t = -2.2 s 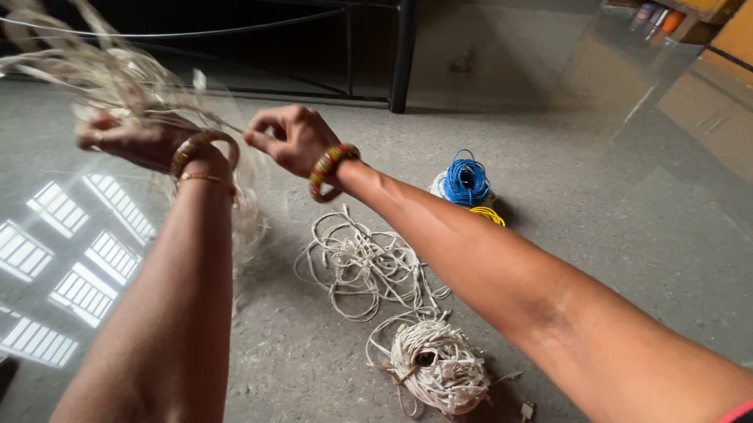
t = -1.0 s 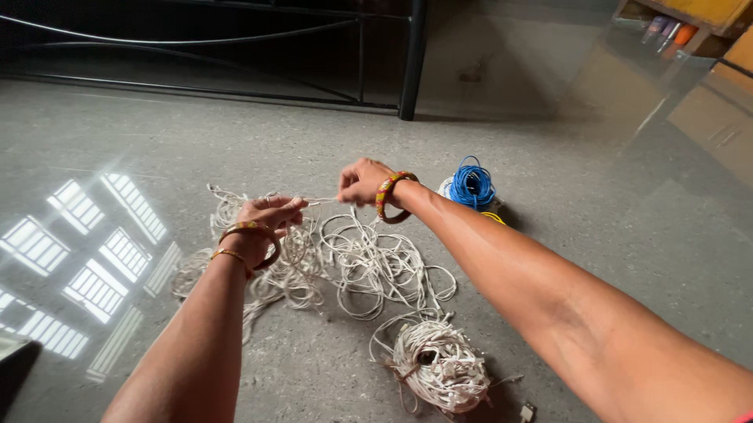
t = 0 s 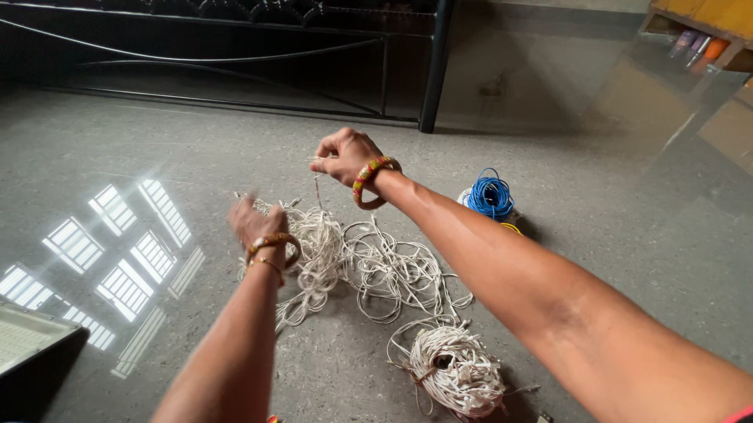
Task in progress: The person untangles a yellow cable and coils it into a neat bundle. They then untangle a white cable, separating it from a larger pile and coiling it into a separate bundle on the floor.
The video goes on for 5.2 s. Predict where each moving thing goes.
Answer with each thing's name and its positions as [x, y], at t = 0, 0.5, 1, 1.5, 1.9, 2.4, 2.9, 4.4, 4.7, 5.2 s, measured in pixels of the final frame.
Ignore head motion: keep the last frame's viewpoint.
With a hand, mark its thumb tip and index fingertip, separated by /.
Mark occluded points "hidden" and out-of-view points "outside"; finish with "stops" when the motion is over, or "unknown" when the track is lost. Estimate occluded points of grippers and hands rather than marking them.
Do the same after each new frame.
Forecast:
tangled pile of white cable: [300, 253] [302, 255] [298, 263] [290, 258] [252, 218] [252, 254] [235, 280] [290, 202] [297, 211] [297, 207]
left hand: [279, 211]/[268, 202] [320, 201]/[315, 207] [312, 245]/[279, 249] [288, 256]/[277, 253] [236, 236]/[206, 243] [286, 235]/[269, 214] [276, 271]/[263, 267] [303, 208]/[302, 202] [290, 219]/[280, 229] [281, 181]/[283, 185]
right hand: [313, 162]/[320, 164] [342, 208]/[338, 188] [353, 268]/[360, 263] [351, 266]/[356, 262] [325, 194]/[334, 198] [340, 224]/[343, 226] [339, 235]/[345, 236] [317, 244]/[316, 244] [323, 210]/[315, 202] [317, 209]/[319, 179]

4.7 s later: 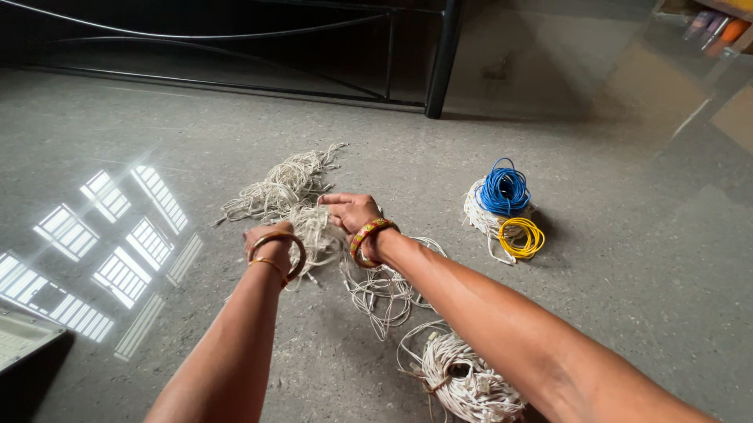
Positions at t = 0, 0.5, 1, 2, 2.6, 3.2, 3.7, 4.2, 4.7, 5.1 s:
tangled pile of white cable: [300, 211] [300, 208] [299, 224] [238, 189] [262, 241] [227, 158] [224, 218] [214, 230] [220, 238] [217, 244]
left hand: [292, 220]/[280, 230] [281, 177]/[283, 182] [249, 253]/[240, 268] [239, 230]/[220, 229] [299, 237]/[273, 216] [231, 198]/[222, 207] [241, 225]/[230, 229] [328, 226]/[328, 220] [309, 198]/[312, 196] [234, 165]/[251, 195]
right hand: [329, 212]/[320, 201] [324, 211]/[324, 175] [354, 291]/[344, 292] [319, 200]/[318, 198] [346, 227]/[348, 229] [319, 209]/[322, 211] [323, 205]/[327, 206] [349, 216]/[341, 212] [347, 194]/[328, 187] [354, 215]/[332, 211]

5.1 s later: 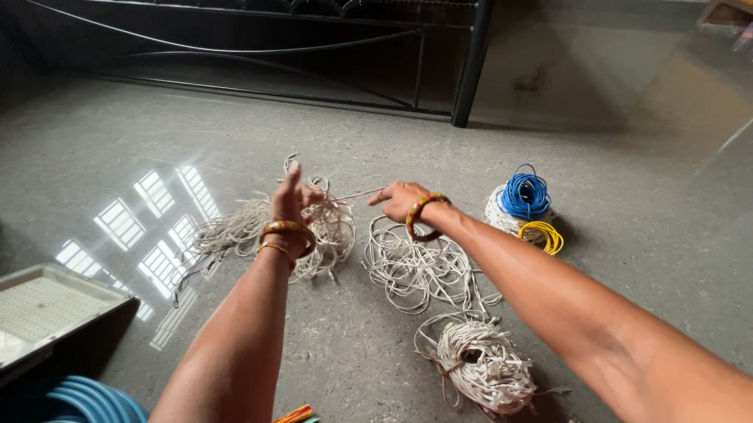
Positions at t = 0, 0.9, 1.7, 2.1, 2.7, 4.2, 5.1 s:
tangled pile of white cable: [277, 229] [294, 247] [277, 250] [288, 250] [302, 261] [304, 218] [303, 234]
left hand: [296, 165]/[307, 190] [365, 197]/[369, 195] [356, 220]/[352, 218] [341, 217]/[341, 209] [333, 271]/[330, 268] [363, 222]/[370, 201] [365, 214]/[346, 194]
right hand: [390, 214]/[371, 210] [381, 163]/[378, 164] [366, 202]/[373, 204] [368, 222]/[377, 227] [398, 232]/[402, 233] [392, 203]/[391, 203] [373, 203]/[374, 207]

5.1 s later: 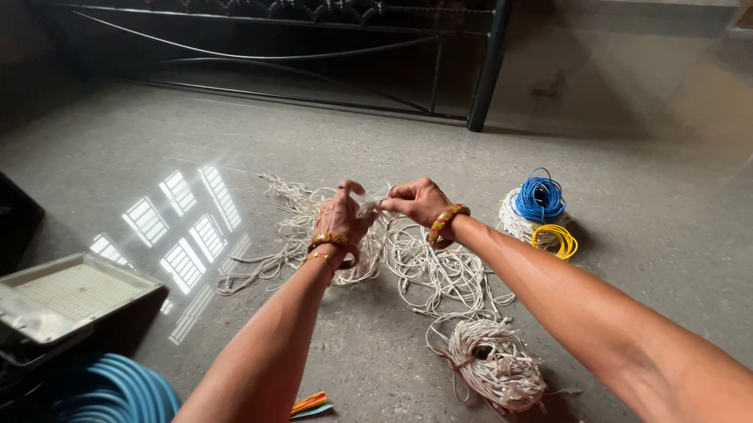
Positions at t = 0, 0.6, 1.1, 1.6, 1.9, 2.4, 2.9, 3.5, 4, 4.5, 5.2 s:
tangled pile of white cable: [318, 233] [308, 236] [330, 244] [337, 245] [340, 250] [340, 254] [354, 267] [359, 266] [357, 266] [350, 274] [349, 269]
left hand: [377, 215]/[359, 195] [368, 206]/[369, 212] [354, 206]/[347, 204] [335, 183]/[336, 182] [345, 184]/[345, 184] [376, 226]/[374, 206] [365, 215]/[356, 209] [393, 247]/[375, 218] [385, 214]/[377, 220] [294, 135]/[340, 120] [321, 183]/[336, 201]
right hand: [385, 204]/[386, 208] [384, 207]/[382, 214] [371, 207]/[370, 199] [358, 200]/[353, 196] [367, 190]/[370, 192] [382, 185]/[384, 191] [381, 232]/[391, 222] [386, 176]/[391, 195] [410, 143]/[417, 146] [382, 236]/[396, 235] [390, 224]/[388, 226]

